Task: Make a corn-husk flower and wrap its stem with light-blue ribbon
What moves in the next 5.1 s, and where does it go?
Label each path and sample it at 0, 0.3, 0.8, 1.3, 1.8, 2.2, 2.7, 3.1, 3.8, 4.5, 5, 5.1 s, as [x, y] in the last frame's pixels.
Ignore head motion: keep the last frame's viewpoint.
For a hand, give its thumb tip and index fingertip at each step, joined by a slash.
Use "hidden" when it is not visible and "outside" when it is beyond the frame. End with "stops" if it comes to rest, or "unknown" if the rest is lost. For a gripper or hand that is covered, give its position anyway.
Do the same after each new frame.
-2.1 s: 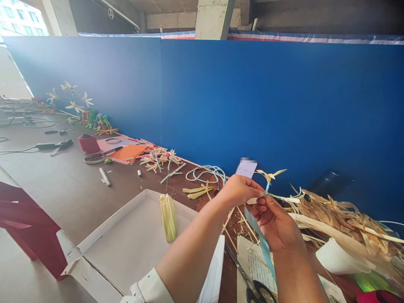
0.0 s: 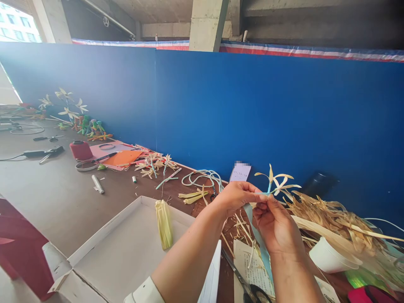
corn-husk flower sprig: [271, 187] [272, 187] [269, 189] [268, 190] [267, 189] [263, 184] [269, 185] stops
light-blue ribbon: [261, 244] [262, 244] [261, 247] [261, 249] [261, 248] [258, 245] [257, 247] [254, 236] [253, 236] [253, 238] [254, 242] [254, 242]
left hand: [273, 197]/[262, 196] [270, 188]/[261, 197] [270, 196]/[261, 194] [265, 196]/[264, 194] [263, 195]/[261, 195] [260, 191]/[256, 192] [266, 194]/[264, 195] [269, 193]/[263, 190] [270, 191]/[269, 192] [266, 193]/[266, 194] [267, 196]/[265, 196] [266, 197]/[265, 196]
right hand: [268, 195]/[267, 196] [270, 195]/[268, 196] [269, 197]/[268, 200] [267, 200]/[265, 198] [267, 195]/[266, 195] [262, 193]/[260, 192] [268, 193]/[265, 194] [272, 192]/[267, 193] [269, 192]/[265, 194] [268, 193]/[266, 190] [270, 194]/[270, 193] [269, 194]/[270, 193]

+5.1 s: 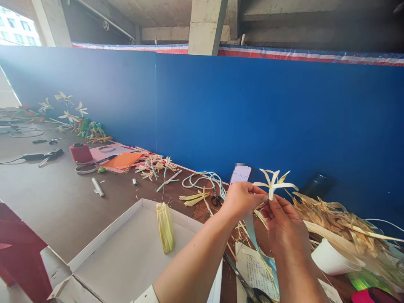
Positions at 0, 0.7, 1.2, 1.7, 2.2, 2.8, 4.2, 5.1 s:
corn-husk flower sprig: [271, 188] [271, 191] [273, 193] [275, 194] [277, 195] [279, 197] [282, 194] [284, 199]
light-blue ribbon: [256, 244] [254, 251] [254, 252] [253, 255] [256, 254] [255, 255] [261, 260] [246, 263]
left hand: [268, 198]/[266, 198] [266, 200]/[261, 203] [267, 201]/[264, 202] [267, 202]/[267, 203] [269, 200]/[264, 202] [277, 203]/[269, 205] [275, 201]/[273, 204] [280, 208]/[270, 209]
right hand: [270, 196]/[271, 195] [269, 201]/[268, 198] [267, 204]/[267, 199] [268, 203]/[269, 203] [270, 204]/[271, 205] [275, 208]/[275, 206] [277, 203]/[278, 202] [278, 205]/[280, 209]

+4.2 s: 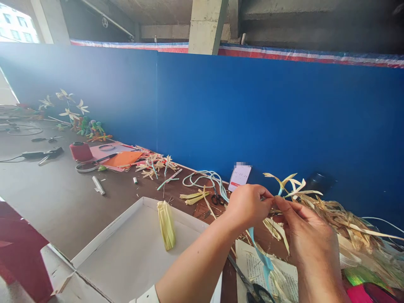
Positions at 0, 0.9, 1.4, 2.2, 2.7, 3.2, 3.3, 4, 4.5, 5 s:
corn-husk flower sprig: [282, 193] [284, 197] [287, 200] [296, 204] [299, 204] [300, 199] [299, 197] [306, 197] [298, 194] [301, 196]
light-blue ribbon: [261, 256] [247, 259] [246, 259] [247, 263] [254, 260] [255, 250] [257, 252] [268, 256] [273, 256] [266, 253]
left hand: [275, 199]/[273, 202] [280, 205]/[270, 207] [282, 209]/[273, 212] [284, 216]/[277, 217] [293, 218]/[287, 218] [299, 211]/[286, 211] [296, 209]/[286, 208] [301, 212]/[288, 212] [297, 207]/[284, 209] [302, 210]/[286, 209]
right hand: [277, 201]/[278, 201] [279, 203]/[280, 207] [284, 207]/[283, 212] [293, 213]/[292, 214] [299, 212]/[296, 216] [308, 201]/[298, 208] [308, 200]/[294, 202] [296, 207]/[293, 207] [298, 202]/[289, 201] [291, 204]/[290, 204]

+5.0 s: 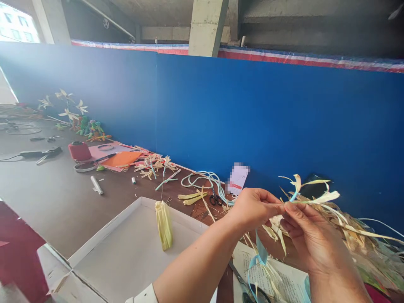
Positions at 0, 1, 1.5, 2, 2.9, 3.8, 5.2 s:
corn-husk flower sprig: [297, 196] [292, 193] [296, 194] [295, 195] [291, 193] [260, 184] [251, 182]
light-blue ribbon: [261, 252] [267, 253] [267, 250] [267, 255] [265, 253] [251, 230] [245, 228]
left hand: [297, 210]/[282, 209] [286, 204]/[280, 205] [292, 205]/[279, 205] [288, 207]/[281, 207] [289, 207]/[278, 207] [259, 192]/[256, 194] [252, 189]/[249, 194]
right hand: [287, 204]/[286, 205] [291, 201]/[289, 207] [281, 200]/[284, 201] [288, 201]/[289, 204] [284, 200]/[282, 202] [255, 189]/[258, 190] [250, 189]/[249, 189]

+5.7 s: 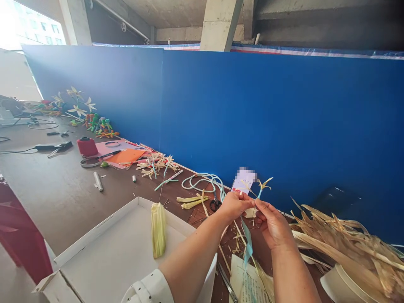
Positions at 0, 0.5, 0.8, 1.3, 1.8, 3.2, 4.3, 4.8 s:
corn-husk flower sprig: [258, 193] [260, 197] [259, 195] [268, 197] [262, 193] [270, 189] [276, 197] [275, 196]
light-blue ribbon: [248, 246] [247, 248] [247, 248] [252, 254] [258, 250] [262, 254] [260, 255] [256, 257]
left hand: [258, 203]/[255, 205] [259, 206]/[254, 208] [259, 206]/[254, 208] [265, 204]/[259, 206] [265, 199]/[257, 203] [266, 197]/[263, 200] [266, 203]/[262, 205] [265, 199]/[260, 207]
right hand: [257, 201]/[256, 201] [257, 203]/[258, 204] [258, 205]/[259, 204] [264, 202]/[263, 201] [265, 198]/[262, 198] [275, 195]/[265, 192] [268, 201]/[273, 207] [268, 203]/[271, 204]

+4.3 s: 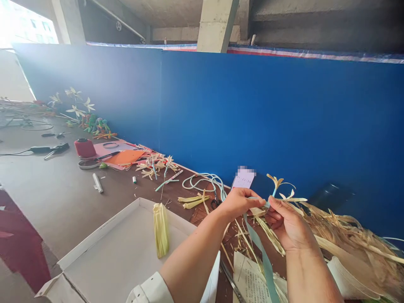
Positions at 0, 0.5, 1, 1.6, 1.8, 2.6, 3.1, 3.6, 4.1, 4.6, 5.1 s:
corn-husk flower sprig: [276, 194] [276, 194] [273, 195] [272, 195] [272, 195] [270, 195] [270, 195] [268, 195] [268, 191] [272, 193] [271, 194]
light-blue ribbon: [262, 251] [259, 253] [263, 251] [261, 249] [261, 250] [262, 252] [260, 252] [254, 256] [261, 252] [260, 253] [254, 257]
left hand: [267, 201]/[263, 203] [266, 196]/[261, 205] [264, 206]/[259, 207] [260, 202]/[257, 202] [268, 207]/[259, 205] [256, 210]/[259, 207] [266, 208]/[262, 205] [267, 211]/[261, 207] [274, 203]/[263, 204] [269, 207]/[263, 208] [266, 209]/[261, 208]

